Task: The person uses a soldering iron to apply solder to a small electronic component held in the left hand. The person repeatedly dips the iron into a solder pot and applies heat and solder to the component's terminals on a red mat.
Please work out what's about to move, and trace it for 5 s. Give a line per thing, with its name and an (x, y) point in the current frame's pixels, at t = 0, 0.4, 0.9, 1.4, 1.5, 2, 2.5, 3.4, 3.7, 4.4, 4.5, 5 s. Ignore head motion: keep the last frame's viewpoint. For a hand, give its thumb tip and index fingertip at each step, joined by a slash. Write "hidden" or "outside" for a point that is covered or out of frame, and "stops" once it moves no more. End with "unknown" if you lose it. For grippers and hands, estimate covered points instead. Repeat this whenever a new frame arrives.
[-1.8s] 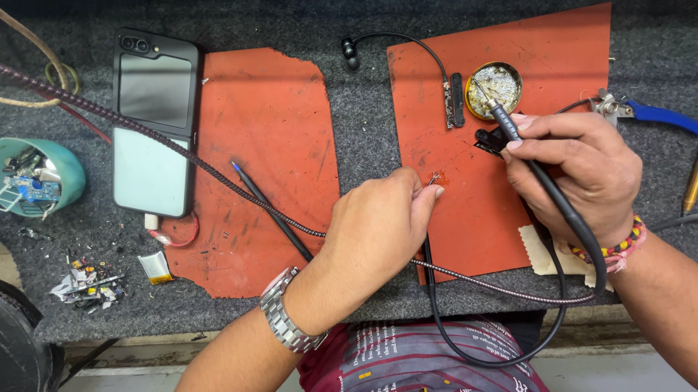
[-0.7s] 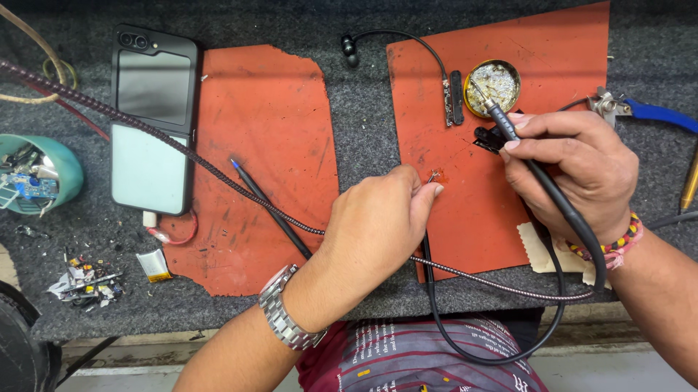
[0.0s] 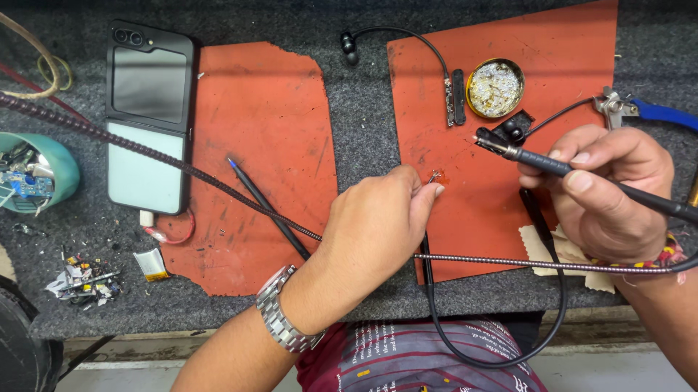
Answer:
black soldering iron: (567, 172) (530, 239) (520, 241) (519, 242) (516, 243) (519, 241) (519, 242) (516, 245) (528, 246) (513, 248) (515, 247) (528, 243)
left hand: (438, 188)/(409, 201) (437, 188)/(410, 198) (437, 189)/(409, 199) (437, 188)/(409, 198) (438, 188)/(409, 199) (437, 188)/(409, 198) (436, 189)/(408, 200) (436, 190)/(407, 201) (433, 196)/(411, 206) (430, 192)/(410, 206) (430, 193)/(410, 207) (434, 204)/(412, 213)
right hand: (577, 180)/(584, 170) (510, 236)/(520, 225) (492, 235)/(502, 230) (490, 237)/(497, 231) (488, 238)/(495, 232) (489, 238)/(498, 231) (490, 236)/(501, 232) (490, 239)/(500, 235) (498, 236)/(509, 231) (485, 241)/(497, 238) (487, 239)/(498, 236) (496, 233)/(509, 230)

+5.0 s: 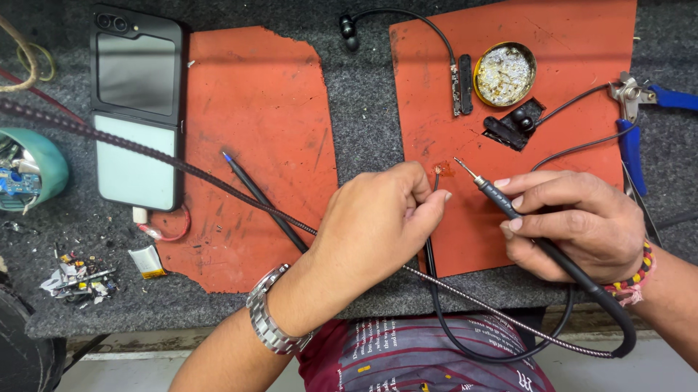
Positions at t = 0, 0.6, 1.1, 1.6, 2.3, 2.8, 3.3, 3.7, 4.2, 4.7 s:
black soldering iron: (539, 237) (526, 234) (522, 230) (520, 232) (522, 230) (566, 185) (577, 166) (571, 170) (571, 172) (549, 210)
right hand: (505, 227)/(519, 224) (495, 229)/(504, 221) (491, 230)/(497, 222) (490, 231)/(495, 226) (492, 230)/(497, 224) (538, 180)/(561, 172) (545, 153)/(564, 145) (538, 154)/(556, 149) (541, 160)/(556, 152) (523, 212)/(532, 207)

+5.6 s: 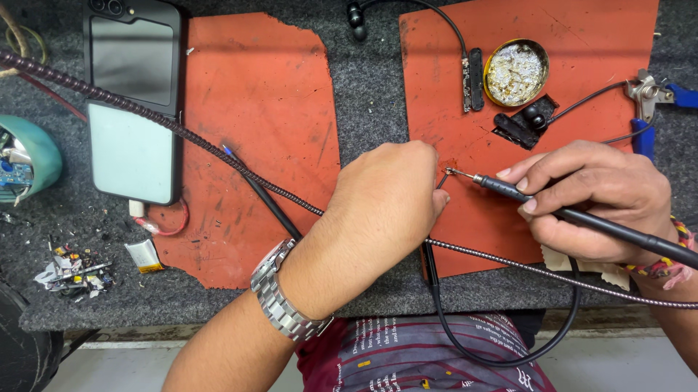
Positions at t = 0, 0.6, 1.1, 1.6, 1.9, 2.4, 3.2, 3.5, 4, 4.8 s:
black soldering iron: (560, 210) (559, 210) (556, 209) (557, 211) (559, 211) (557, 213) (587, 160) (581, 166) (594, 164) (562, 178)
right hand: (532, 214)/(541, 211) (533, 214)/(541, 210) (529, 214)/(538, 209) (528, 214)/(538, 209) (531, 214)/(538, 210) (530, 216)/(537, 212) (553, 139)/(573, 135) (548, 150)/(565, 146) (560, 148)/(581, 143) (530, 162)/(549, 157)

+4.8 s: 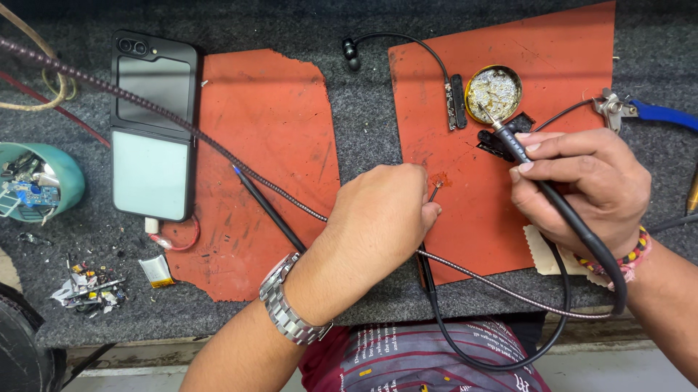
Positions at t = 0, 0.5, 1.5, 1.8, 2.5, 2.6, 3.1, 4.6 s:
black soldering iron: (543, 185) (540, 182) (535, 183) (536, 177) (536, 181) (537, 179) (540, 218) (537, 221)
right hand: (514, 172)/(530, 167) (510, 171)/(525, 166) (504, 170)/(520, 164) (506, 164)/(521, 159) (506, 169)/(520, 163) (507, 169)/(520, 163) (515, 213)/(526, 209) (516, 224)/(524, 221)

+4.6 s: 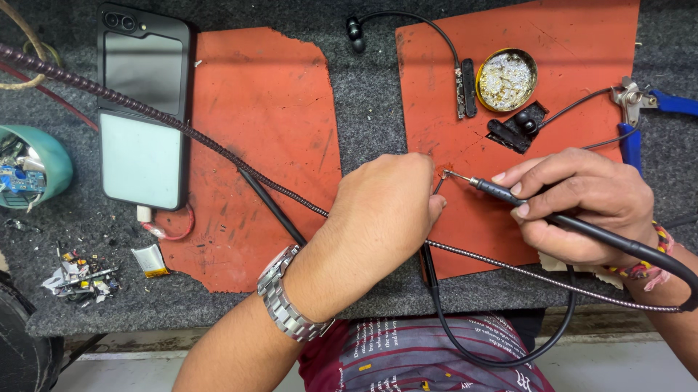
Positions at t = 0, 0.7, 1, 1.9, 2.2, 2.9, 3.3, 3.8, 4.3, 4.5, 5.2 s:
black soldering iron: (546, 216) (547, 217) (548, 218) (559, 207) (577, 179) (584, 153) (575, 158) stops
right hand: (524, 219)/(533, 216) (521, 220)/(531, 217) (524, 219)/(532, 216) (534, 209)/(543, 203) (548, 173)/(566, 168) (552, 137)/(574, 134) (541, 145)/(564, 143) (535, 152)/(558, 145) (536, 150)/(560, 145) (536, 150)/(560, 146) (540, 146)/(566, 142)

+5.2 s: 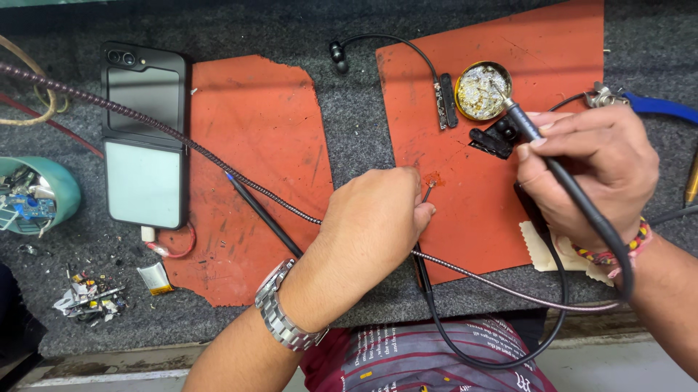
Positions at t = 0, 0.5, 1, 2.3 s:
black soldering iron: (552, 163) (529, 169) (526, 172) (527, 175)
right hand: (522, 151)/(545, 145) (498, 156)/(512, 152) (495, 160)/(509, 156) (495, 166)/(510, 160)

